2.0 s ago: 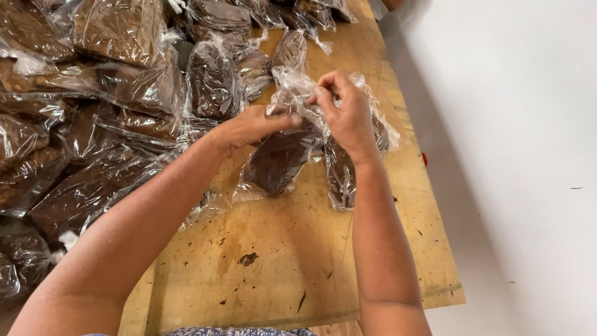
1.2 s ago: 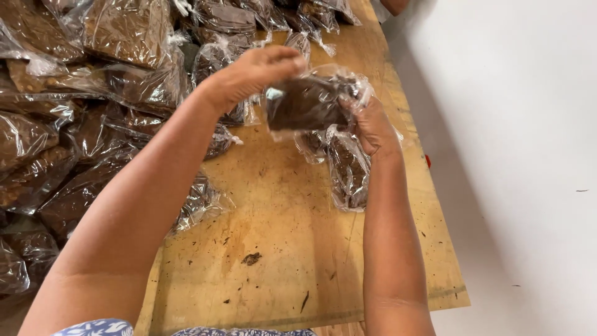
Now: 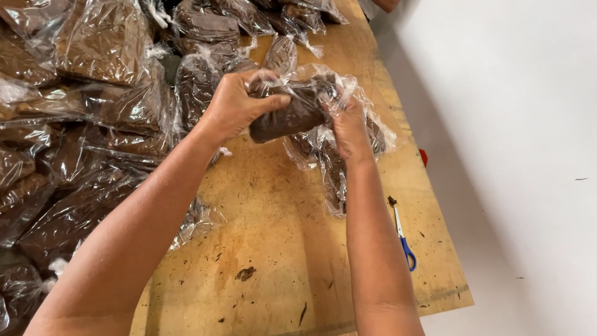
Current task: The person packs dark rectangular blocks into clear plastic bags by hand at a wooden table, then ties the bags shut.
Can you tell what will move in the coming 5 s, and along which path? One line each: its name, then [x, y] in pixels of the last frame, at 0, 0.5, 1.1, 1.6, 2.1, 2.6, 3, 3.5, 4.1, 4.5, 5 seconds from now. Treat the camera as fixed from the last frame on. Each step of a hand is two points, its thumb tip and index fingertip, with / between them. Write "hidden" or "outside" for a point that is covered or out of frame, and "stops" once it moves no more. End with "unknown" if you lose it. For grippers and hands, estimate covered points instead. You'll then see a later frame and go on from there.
dark block in clear plastic bag: [291, 110] [274, 98] [279, 161] [261, 191] [258, 189] [250, 171] [248, 169] [247, 168] [252, 172] stops
left hand: [284, 103]/[280, 88] [264, 96]/[254, 80] [305, 142]/[294, 104] [274, 159]/[262, 143] [281, 161]/[272, 153] [260, 127]/[258, 131] [265, 130]/[256, 136] [262, 137]/[260, 137] [253, 129]/[251, 136] stops
right hand: [322, 95]/[319, 88] [328, 88]/[319, 90] [294, 82]/[292, 91] [297, 86]/[304, 80] [329, 69]/[326, 70] [230, 170]/[245, 134] [229, 177]/[245, 144] [229, 179]/[244, 146] [250, 147]/[260, 118] [249, 156]/[260, 129] [232, 172]/[246, 140]

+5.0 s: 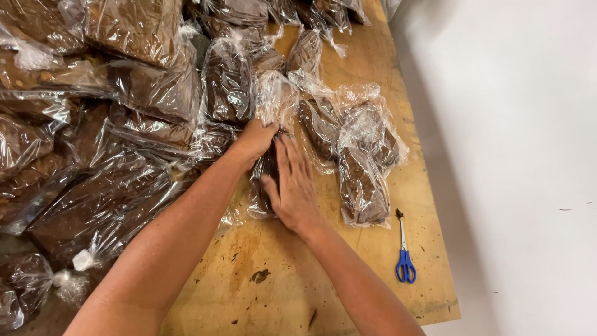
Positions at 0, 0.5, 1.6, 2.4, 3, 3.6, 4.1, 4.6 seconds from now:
dark block in clear plastic bag: [269, 175] [271, 172] [296, 208] [287, 210] [273, 217] [282, 229] [286, 224] [263, 235]
left hand: [279, 129]/[272, 135] [280, 135]/[270, 136] [336, 171]/[331, 160] [321, 164]/[312, 168] [319, 187]/[322, 164] [334, 190]/[331, 190] [328, 172]/[328, 165] [325, 185]/[305, 194]
right hand: [261, 175]/[274, 142] [256, 188]/[269, 153] [312, 124]/[306, 117] [337, 90]/[325, 90] [326, 189]/[272, 141] [323, 171]/[295, 153] [333, 183]/[286, 150] [328, 184]/[303, 173]

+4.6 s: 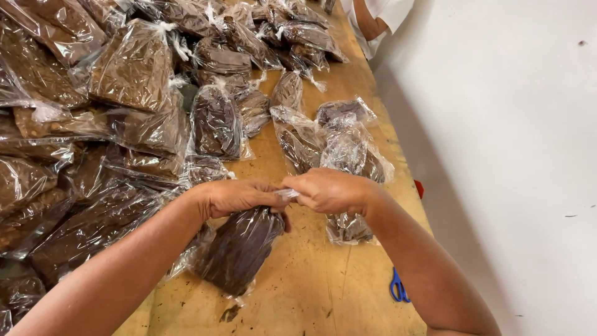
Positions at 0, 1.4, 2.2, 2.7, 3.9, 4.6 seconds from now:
dark block in clear plastic bag: [240, 246] [260, 176] [255, 146] [265, 135] [256, 178] [241, 178]
left hand: [291, 194]/[274, 204] [292, 149]/[293, 139] [264, 113]/[269, 104] [279, 113]/[280, 109] [281, 143]/[286, 129] [274, 156]/[269, 150]
right hand: [301, 197]/[280, 189] [290, 144]/[286, 141] [268, 125]/[268, 113] [288, 114]/[285, 108] [296, 119]/[293, 120] [297, 122]/[295, 121]

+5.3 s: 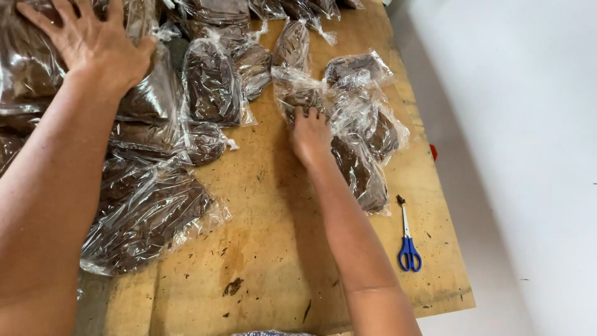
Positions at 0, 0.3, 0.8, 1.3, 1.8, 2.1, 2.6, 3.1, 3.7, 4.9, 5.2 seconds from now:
dark block in clear plastic bag: [51, 61] [53, 58] [66, 45] stops
dark block in clear plastic bag: [303, 107] [277, 130] [270, 153] [273, 157] [269, 158] [279, 155] [263, 146] [226, 139] [238, 139] [224, 128] [255, 150]
dark block in clear plastic bag: [360, 175] [346, 191] [349, 197] [376, 196] stops
left hand: [157, 40]/[131, 2] [152, 36]/outside [254, 105]/[233, 106] [275, 145]/[249, 143] [292, 137]/[273, 114] [283, 146]/[276, 136] [271, 143]/[267, 128] [239, 141]/[243, 129] [248, 135]/[250, 120] [233, 123]/[230, 109] [266, 151]/[263, 138]
right hand: [303, 130]/[300, 112] [276, 150]/[271, 138] [317, 153]/[325, 142] [326, 123]/[335, 108] [301, 104]/[299, 95] [356, 82]/[362, 74] [347, 77]/[349, 73] [374, 73]/[376, 68] [354, 60]/[347, 60] [342, 74]/[338, 78] [355, 71]/[359, 68]

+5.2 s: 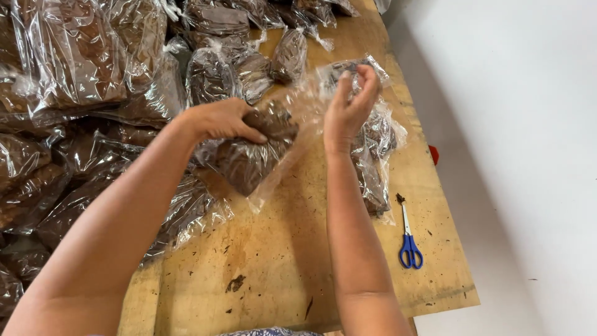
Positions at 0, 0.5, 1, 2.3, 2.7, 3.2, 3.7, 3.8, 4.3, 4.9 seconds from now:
dark block in clear plastic bag: [254, 149] [267, 157] [272, 156] [271, 155] [278, 152] [270, 139] [274, 144] [273, 146] [279, 149] [291, 160]
left hand: [264, 149]/[262, 138] [244, 153]/[232, 147] [268, 137]/[268, 117] [291, 160]/[280, 131] [293, 155]/[282, 122] [293, 98]/[292, 99] [295, 73]/[298, 89] [296, 78]/[297, 94] [280, 111]/[287, 116] [310, 134]/[311, 130]
right hand: [347, 71]/[351, 69] [286, 124]/[290, 113] [286, 127]/[287, 115] [310, 110]/[310, 97] [306, 111]/[307, 108] [312, 46]/[307, 37] [277, 126]/[278, 107] [276, 126]/[277, 109] [287, 95]/[283, 85] [291, 116]/[284, 96]

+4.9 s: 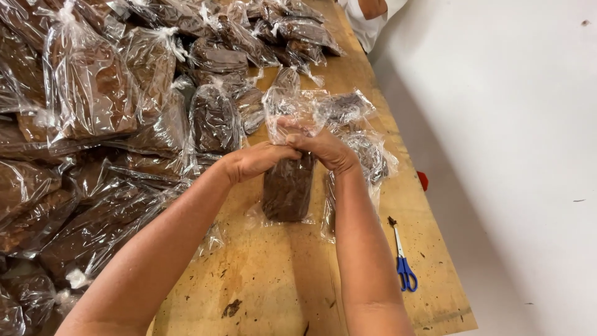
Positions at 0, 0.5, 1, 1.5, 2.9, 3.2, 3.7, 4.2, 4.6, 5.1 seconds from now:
dark block in clear plastic bag: [287, 183] [289, 200] [267, 192] [264, 189] [278, 169] [294, 155] [281, 147] [275, 144] [273, 137] [281, 142]
left hand: [305, 159]/[306, 156] [318, 162]/[318, 159] [293, 156]/[302, 162] [299, 152]/[295, 162] [310, 128]/[311, 118] [301, 120]/[298, 109] [279, 92]/[281, 83] [284, 93]/[277, 81] [282, 98]/[282, 76] [287, 102]/[277, 81]
right hand: [287, 143]/[282, 125] [282, 128]/[276, 121] [299, 103]/[273, 91] [311, 148]/[286, 137] [301, 126]/[299, 129] [302, 111]/[300, 103] [277, 105]/[285, 98] [292, 103]/[289, 100] [286, 101]/[287, 98] [303, 101]/[302, 103]

